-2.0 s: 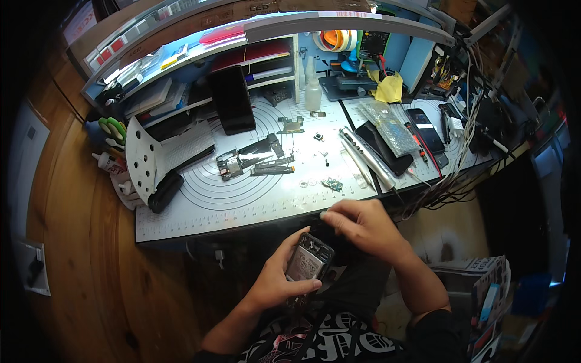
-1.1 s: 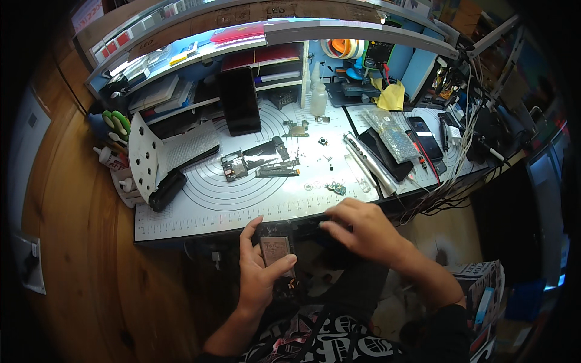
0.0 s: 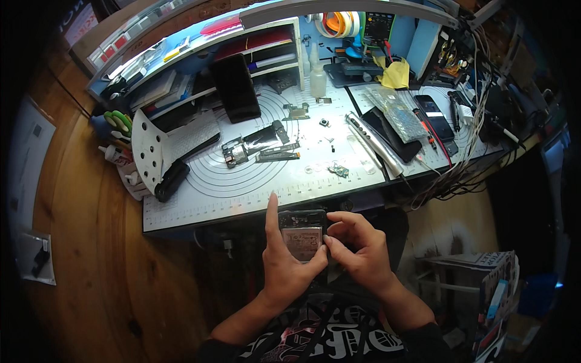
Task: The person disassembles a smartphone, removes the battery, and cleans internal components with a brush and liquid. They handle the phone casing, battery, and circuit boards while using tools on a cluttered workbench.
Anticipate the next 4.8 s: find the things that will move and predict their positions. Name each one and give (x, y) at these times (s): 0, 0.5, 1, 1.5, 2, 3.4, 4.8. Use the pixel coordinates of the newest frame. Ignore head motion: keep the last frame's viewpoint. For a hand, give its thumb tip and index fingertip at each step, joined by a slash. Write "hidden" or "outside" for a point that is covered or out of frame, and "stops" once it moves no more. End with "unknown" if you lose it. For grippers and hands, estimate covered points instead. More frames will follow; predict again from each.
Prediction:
opened black smartphone chassis: (303, 247) (308, 247) (309, 246) (283, 234) (284, 222) (269, 238) (299, 258)
silver phone battery: (302, 244) (307, 245) (308, 244) (279, 231) (281, 218) (265, 233) (294, 258)
thin metal pry tool: hidden hidden hidden hidden hidden (448, 168) (371, 268)
left hand: (322, 249)/(275, 198) (327, 248)/(267, 197) (323, 248)/(271, 197) (298, 238)/(269, 191) (296, 221)/(270, 182) (281, 233)/(256, 198) (318, 261)/(291, 224)
right hand: (328, 242)/(329, 216) (332, 241)/(327, 228) (332, 240)/(328, 229) (404, 193)/(405, 183) (421, 154)/(425, 157) (451, 177)/(454, 171) (334, 258)/(334, 246)

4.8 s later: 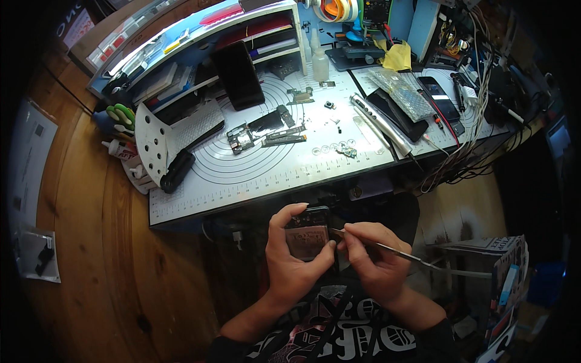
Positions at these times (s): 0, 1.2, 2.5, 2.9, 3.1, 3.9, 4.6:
opened black smartphone chassis: (310, 241) (310, 254) (305, 259) (282, 238) (281, 241) (279, 254) (279, 248)
silver phone battery: (306, 241) (302, 258) (295, 263) (272, 240) (271, 242) (269, 255) (269, 251)
thin metal pry tool: (386, 249) (380, 280) (373, 294) (370, 295) (356, 301) (361, 296) (356, 304)
left hand: (330, 244)/(301, 206) (332, 273)/(296, 226) (325, 281)/(283, 227) (291, 245)/(247, 201) (290, 246)/(244, 203) (275, 259)/(238, 200) (292, 259)/(239, 199)
right hand: (347, 240)/(347, 226) (352, 278)/(347, 267) (338, 288)/(338, 277) (346, 284)/(349, 272) (333, 288)/(337, 276) (326, 289)/(324, 281) (332, 291)/(337, 278)

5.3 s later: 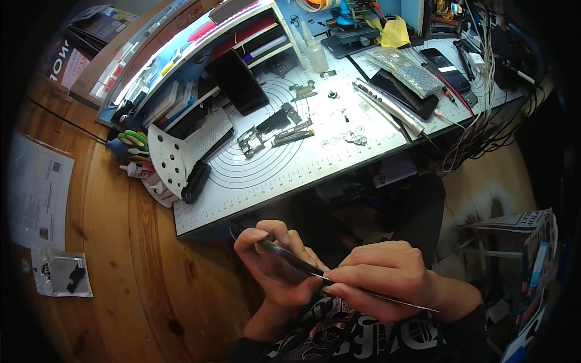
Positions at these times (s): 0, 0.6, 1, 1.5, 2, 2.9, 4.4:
opened black smartphone chassis: (293, 260) (296, 260) (297, 252) (294, 264) (297, 265) (290, 252) (306, 270)
silver phone battery: (281, 268) (285, 266) (286, 262) (284, 273) (286, 273) (280, 254) (287, 276)
thin metal pry tool: (376, 294) (376, 289) (360, 303) (369, 305) (373, 292) (363, 302) (366, 313)
left hand: (323, 279)/(257, 231) (324, 275)/(257, 222) (324, 268)/(255, 219) (330, 277)/(256, 238) (327, 276)/(257, 234) (291, 255)/(251, 210) (329, 273)/(259, 244)
right hand: (334, 288)/(334, 279) (334, 285)/(334, 276) (337, 290)/(344, 277) (328, 291)/(328, 279) (332, 289)/(330, 280) (330, 281)/(335, 271) (338, 297)/(344, 288)

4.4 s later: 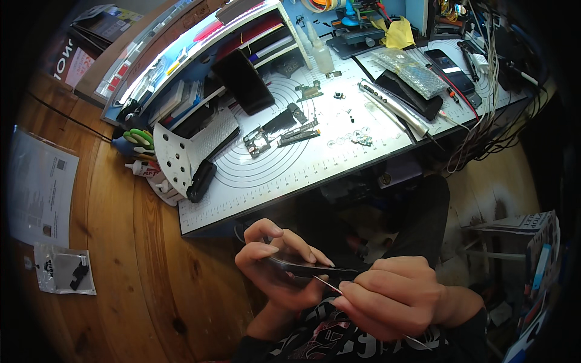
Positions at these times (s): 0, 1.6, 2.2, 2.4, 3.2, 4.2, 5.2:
opened black smartphone chassis: (310, 270) (307, 277) (302, 260) (289, 256) (289, 258) (295, 269) (302, 269)
silver phone battery: (292, 276) (294, 285) (284, 264) (277, 259) (280, 267) (288, 278) (289, 277)
thin metal pry tool: (370, 314) (381, 301) (382, 303) (369, 306) (372, 291) (369, 308) (354, 308)
left hand: (333, 273)/(265, 244) (342, 283)/(274, 255) (311, 266)/(253, 223) (289, 261)/(246, 213) (298, 270)/(250, 217) (327, 284)/(250, 237) (332, 274)/(257, 241)
right hand: (343, 298)/(349, 289) (335, 298)/(338, 288) (345, 294)/(351, 286) (341, 292)/(351, 284) (332, 284)/(342, 284) (330, 291)/(340, 285) (336, 301)/(349, 295)

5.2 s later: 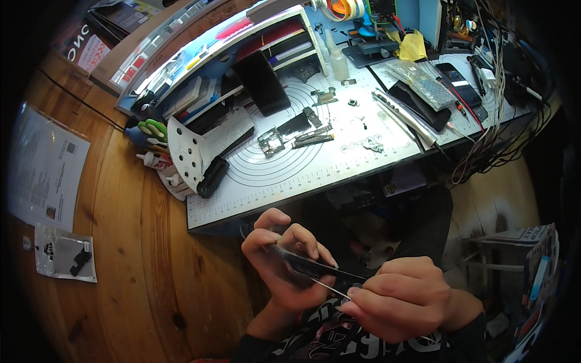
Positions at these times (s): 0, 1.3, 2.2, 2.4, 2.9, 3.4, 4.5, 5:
opened black smartphone chassis: (313, 267) (350, 253) (353, 253) (353, 253) (321, 245) (253, 187) stops
silver phone battery: (300, 274) (350, 253) (366, 240) (370, 235) (433, 182) (380, 210) (361, 292) (350, 248)
thin metal pry tool: (363, 305) (395, 242) (406, 241) (409, 231) (455, 194) (419, 212) (417, 294) (405, 274)
left hand: (341, 273)/(272, 236) (350, 264)/(337, 211) (321, 236)/(331, 210) (320, 236)/(329, 209) (291, 224)/(288, 201) (230, 172)/(226, 165) (345, 291)/(351, 283) (338, 259)/(340, 246)
right hand: (346, 298)/(359, 292) (355, 248)/(359, 253) (375, 228)/(374, 241) (380, 219)/(374, 232) (442, 172)/(430, 170) (394, 203)/(389, 209) (360, 300)/(353, 282) (359, 269)/(357, 224)

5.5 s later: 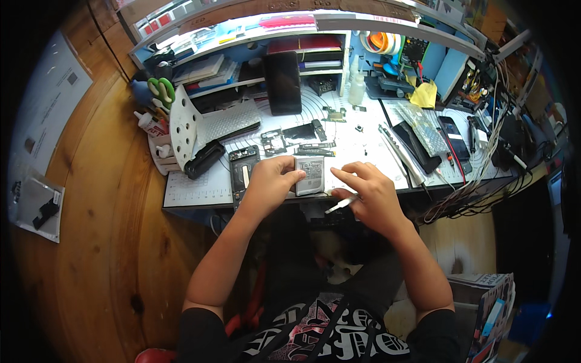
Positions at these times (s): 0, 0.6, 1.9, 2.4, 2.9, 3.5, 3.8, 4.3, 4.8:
opened black smartphone chassis: (245, 177) (245, 177) (245, 177) (250, 180) (277, 212) (334, 237) (332, 216) (330, 211) (327, 209)
silver phone battery: (310, 176) (308, 180) (209, 182) (219, 190) (214, 188) stops
thin metal pry tool: (347, 201) (329, 189) (463, 150) hidden hidden hidden hidden hidden hidden
white pen-shaped precision knife: (395, 157) (395, 157) (395, 157) (395, 157) (395, 157) (395, 157) (396, 156) (428, 164) (364, 214)
left hand: (302, 173)/(300, 164) (297, 198)/(294, 168) (207, 171)/(213, 163) (209, 179)/(210, 174) (193, 185)/(194, 174) (312, 223)/(338, 214) (313, 202)/(332, 193) (315, 202)/(338, 196) (311, 205)/(331, 200)
right hand: (338, 192)/(334, 170) (323, 181)/(326, 172) (454, 147)/(454, 142) (268, 209)/(259, 215) (327, 230)/(320, 240) (386, 194)/(390, 198) (405, 181)/(411, 183) (402, 181)/(404, 174) (336, 213)/(340, 200)

